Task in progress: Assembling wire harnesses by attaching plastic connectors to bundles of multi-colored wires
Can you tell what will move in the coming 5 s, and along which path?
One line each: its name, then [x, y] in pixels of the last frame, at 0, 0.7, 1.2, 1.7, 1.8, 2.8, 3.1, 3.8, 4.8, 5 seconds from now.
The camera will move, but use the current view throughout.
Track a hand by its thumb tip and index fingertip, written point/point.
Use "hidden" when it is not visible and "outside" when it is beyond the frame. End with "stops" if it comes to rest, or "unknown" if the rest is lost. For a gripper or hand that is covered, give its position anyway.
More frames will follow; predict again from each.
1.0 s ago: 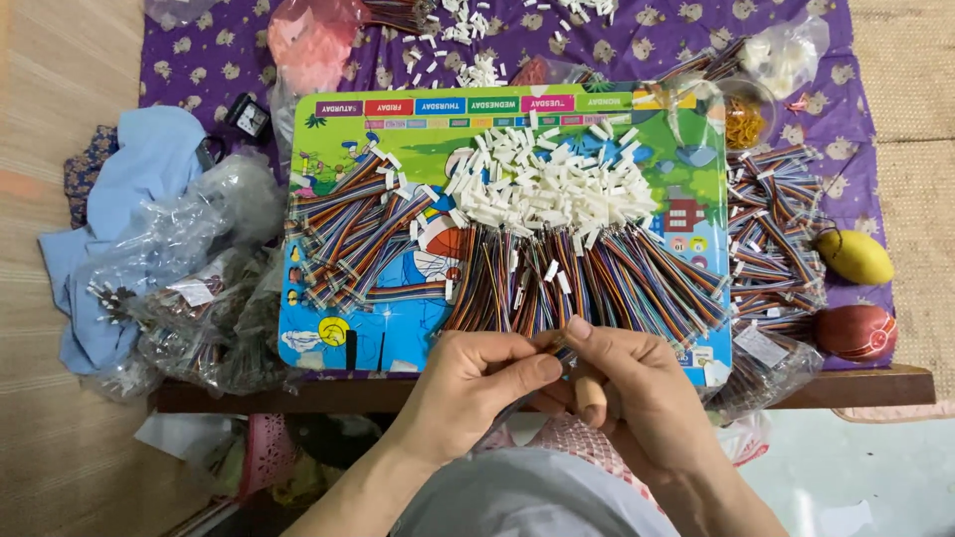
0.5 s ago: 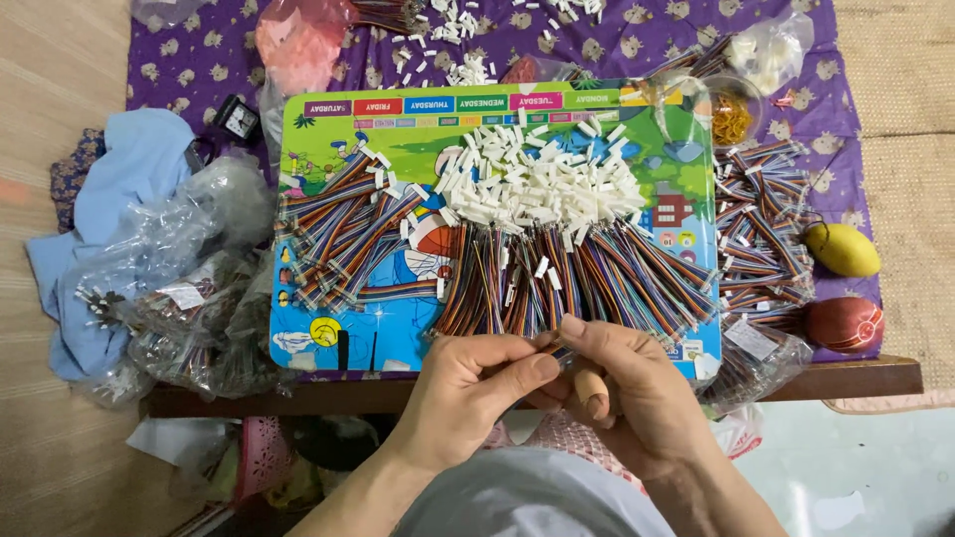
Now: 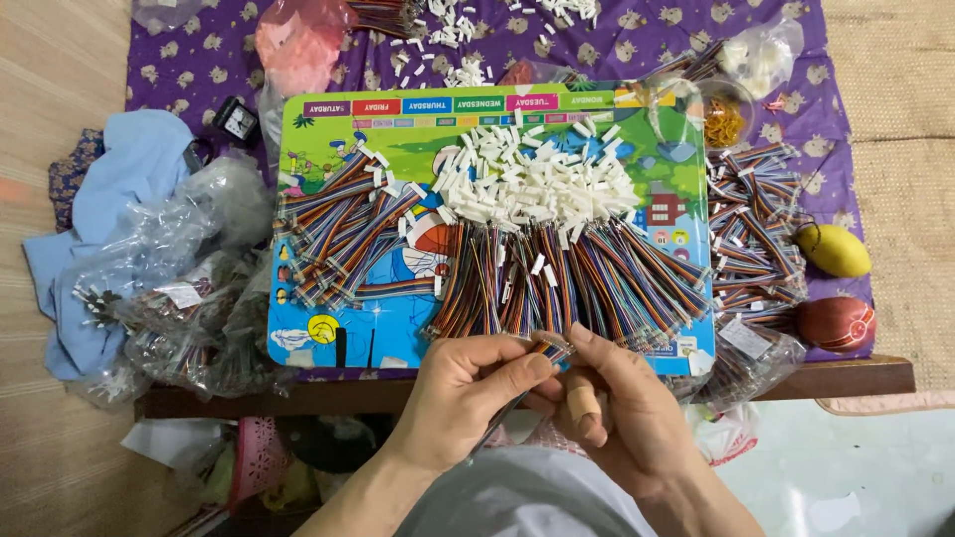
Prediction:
multi-colored wire bundle: [525, 388] [511, 406] [509, 422] [509, 420] [512, 426] [476, 424] stops
small white plastic connector: hidden [586, 390] [567, 388] [541, 390] [545, 395] [558, 394] [562, 400] [561, 396] [565, 398] [554, 386]
left hand: [550, 363]/[555, 388] [540, 390]/[548, 409] [539, 411]/[546, 424] [544, 430]/[549, 437] [544, 431]/[550, 439] [533, 419]/[529, 431] [535, 424]/[524, 437] [539, 425]/[528, 439] [539, 421]/[529, 433] [536, 416]/[523, 429]
right hand: [578, 328]/[580, 412] [573, 346]/[557, 342] [561, 387]/[540, 397] [553, 411]/[529, 385] [558, 416]/[536, 397] [569, 413]/[550, 387] [571, 415]/[555, 394] [569, 408]/[554, 394] [571, 414]/[558, 397] [555, 400]/[548, 395]

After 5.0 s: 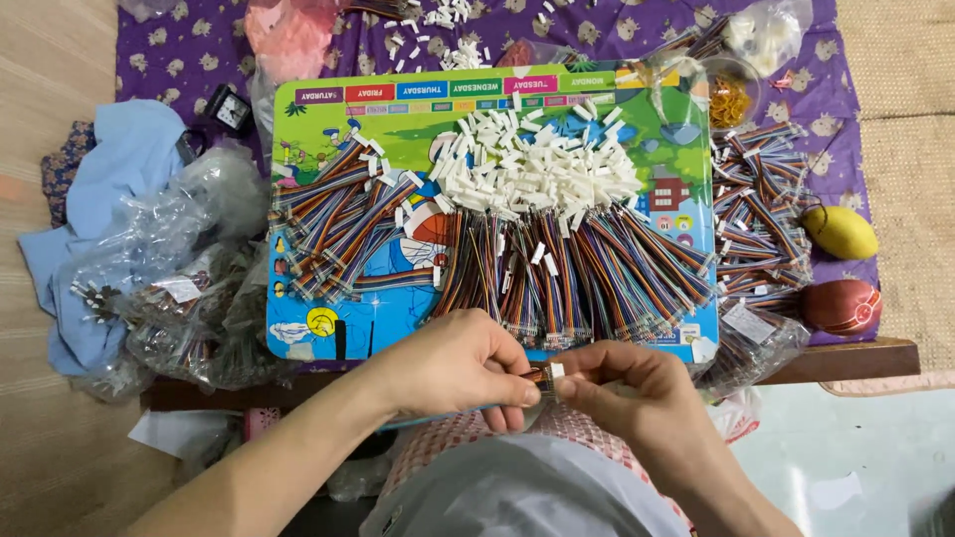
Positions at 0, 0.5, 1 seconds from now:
multi-colored wire bundle: [477, 407] [478, 405] [491, 374]
left hand: [538, 400]/[526, 414] [535, 386]/[529, 411] [533, 372]/[512, 403]

